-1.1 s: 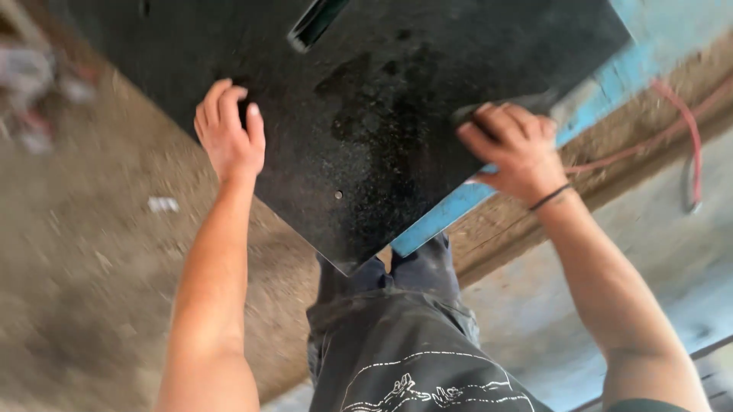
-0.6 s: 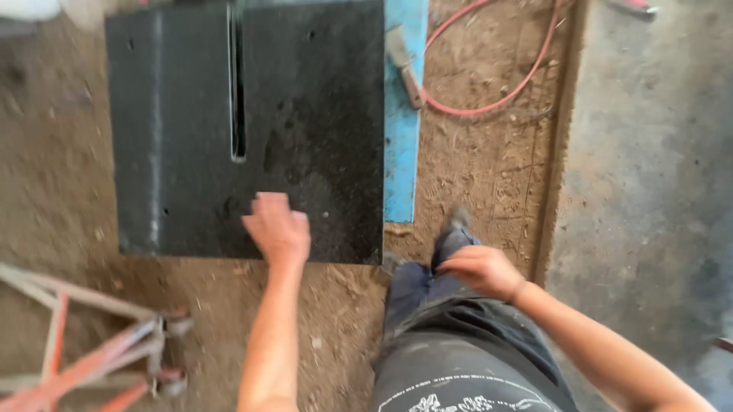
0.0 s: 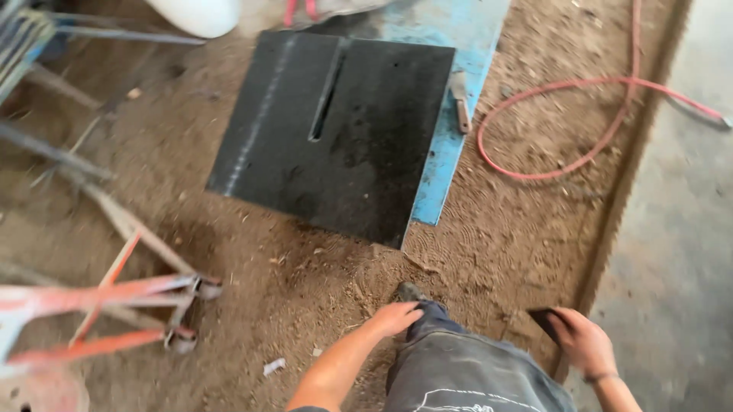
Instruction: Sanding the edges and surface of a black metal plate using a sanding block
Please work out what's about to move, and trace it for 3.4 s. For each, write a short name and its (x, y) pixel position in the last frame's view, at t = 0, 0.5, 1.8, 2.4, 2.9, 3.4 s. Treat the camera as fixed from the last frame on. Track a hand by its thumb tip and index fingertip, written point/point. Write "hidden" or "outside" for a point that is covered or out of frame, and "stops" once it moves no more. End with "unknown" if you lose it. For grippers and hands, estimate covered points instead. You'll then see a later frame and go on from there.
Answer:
black sanding block: (550, 324) hidden (647, 379) (669, 373) (641, 377) (577, 325)
left hand: (423, 314)/(421, 306) (484, 370)/(467, 365) (650, 381)/(636, 378) (666, 374)/(671, 357) (646, 350)/(634, 364) (575, 296)/(560, 317)

